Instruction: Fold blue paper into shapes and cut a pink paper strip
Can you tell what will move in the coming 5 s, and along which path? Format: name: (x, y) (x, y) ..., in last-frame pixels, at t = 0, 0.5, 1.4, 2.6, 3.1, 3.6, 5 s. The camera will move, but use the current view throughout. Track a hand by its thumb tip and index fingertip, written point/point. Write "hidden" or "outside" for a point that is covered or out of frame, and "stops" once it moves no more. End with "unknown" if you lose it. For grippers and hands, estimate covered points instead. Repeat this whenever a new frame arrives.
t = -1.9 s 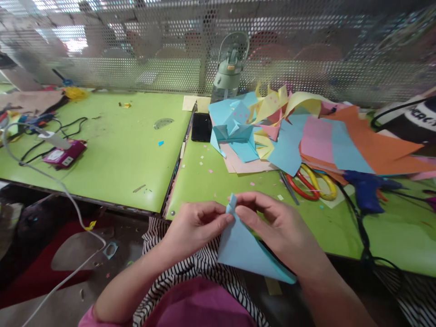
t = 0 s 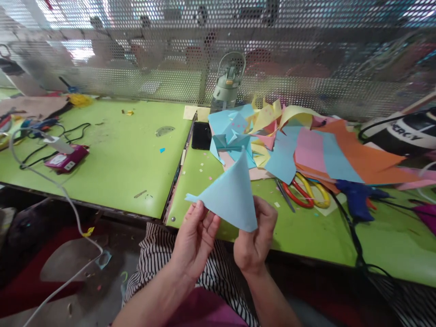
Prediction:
light blue folded paper triangle: (232, 195) (237, 197) (227, 217) (221, 204) (210, 199) stops
left hand: (201, 202)/(203, 198) (193, 199)/(190, 201) (190, 208)/(187, 207) (187, 183)/(193, 180) (206, 199)/(207, 200) (205, 193)/(204, 196) (180, 180)/(193, 177)
right hand: (240, 212)/(242, 196) (229, 219)/(236, 203) (267, 209)/(256, 202) (256, 264)/(243, 253) (241, 252)/(215, 245) (218, 227)/(221, 237) (218, 230)/(221, 237)

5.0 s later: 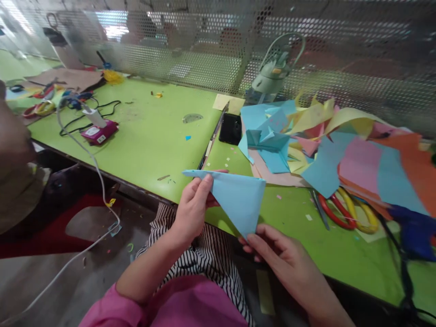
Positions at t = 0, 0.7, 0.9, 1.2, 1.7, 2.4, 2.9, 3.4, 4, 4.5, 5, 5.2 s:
light blue folded paper triangle: (238, 198) (247, 209) (233, 193) (244, 196) (248, 188) (249, 201) (252, 210) (246, 205) (258, 202) (308, 203) (269, 215) (273, 212)
left hand: (213, 172)/(224, 172) (222, 177)/(234, 177) (210, 169)/(222, 168) (222, 169)/(233, 171) (257, 195)/(256, 209) (265, 215)/(263, 217) (263, 220)/(265, 221) (276, 225)/(264, 216) (292, 236)/(285, 239) (274, 212)/(265, 184) (275, 212)/(261, 174) (278, 213)/(264, 173)
right hand: (245, 232)/(243, 240) (243, 231)/(241, 249) (251, 236)/(247, 249) (243, 228)/(238, 235) (246, 224)/(241, 231) (265, 213)/(259, 201) (285, 211)/(274, 226) (272, 211)/(267, 228) (288, 206)/(276, 218) (329, 191)/(302, 190) (282, 203)/(265, 198) (285, 201)/(266, 200)

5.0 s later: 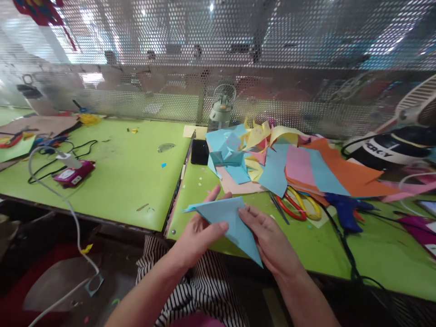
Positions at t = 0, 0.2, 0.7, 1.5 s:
light blue folded paper triangle: (230, 221) (232, 217) (239, 212) (242, 215)
left hand: (228, 217)/(221, 187) (228, 217)/(222, 187) (219, 199)/(215, 193) (246, 255)/(258, 241)
right hand: (236, 208)/(229, 207) (238, 206)/(229, 208) (291, 233)/(289, 207) (326, 216)/(322, 214)

